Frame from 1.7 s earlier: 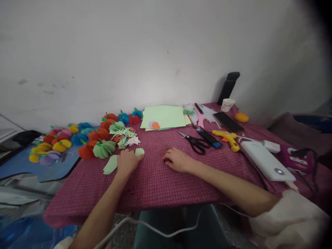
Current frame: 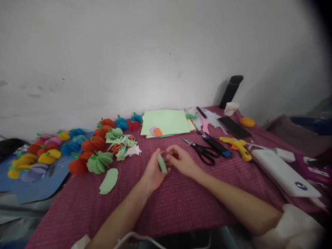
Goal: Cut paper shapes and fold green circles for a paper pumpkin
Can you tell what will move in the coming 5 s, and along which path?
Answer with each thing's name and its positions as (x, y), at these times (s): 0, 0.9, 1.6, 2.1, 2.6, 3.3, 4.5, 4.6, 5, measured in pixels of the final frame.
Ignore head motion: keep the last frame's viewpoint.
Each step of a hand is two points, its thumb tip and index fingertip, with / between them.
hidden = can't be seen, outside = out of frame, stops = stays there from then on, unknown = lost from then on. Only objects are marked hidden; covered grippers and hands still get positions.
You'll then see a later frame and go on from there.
left hand: (162, 152)/(167, 153) (161, 160)/(162, 151) (160, 157)/(164, 152) (160, 157)/(163, 152) (160, 157)/(163, 151) (161, 157)/(162, 150) (167, 161)/(165, 152) stops
right hand: (169, 156)/(166, 152) (163, 168)/(164, 163) (168, 162)/(168, 156) (168, 161)/(166, 160) (166, 164)/(166, 161) (167, 164)/(166, 162) (173, 157)/(170, 156) (172, 158)/(168, 159) (167, 164)/(162, 160)

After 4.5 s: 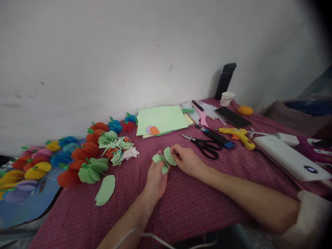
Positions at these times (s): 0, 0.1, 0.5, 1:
right hand: (174, 155)/(171, 155) (173, 157)/(168, 158) (168, 164)/(163, 160) (167, 164)/(162, 159)

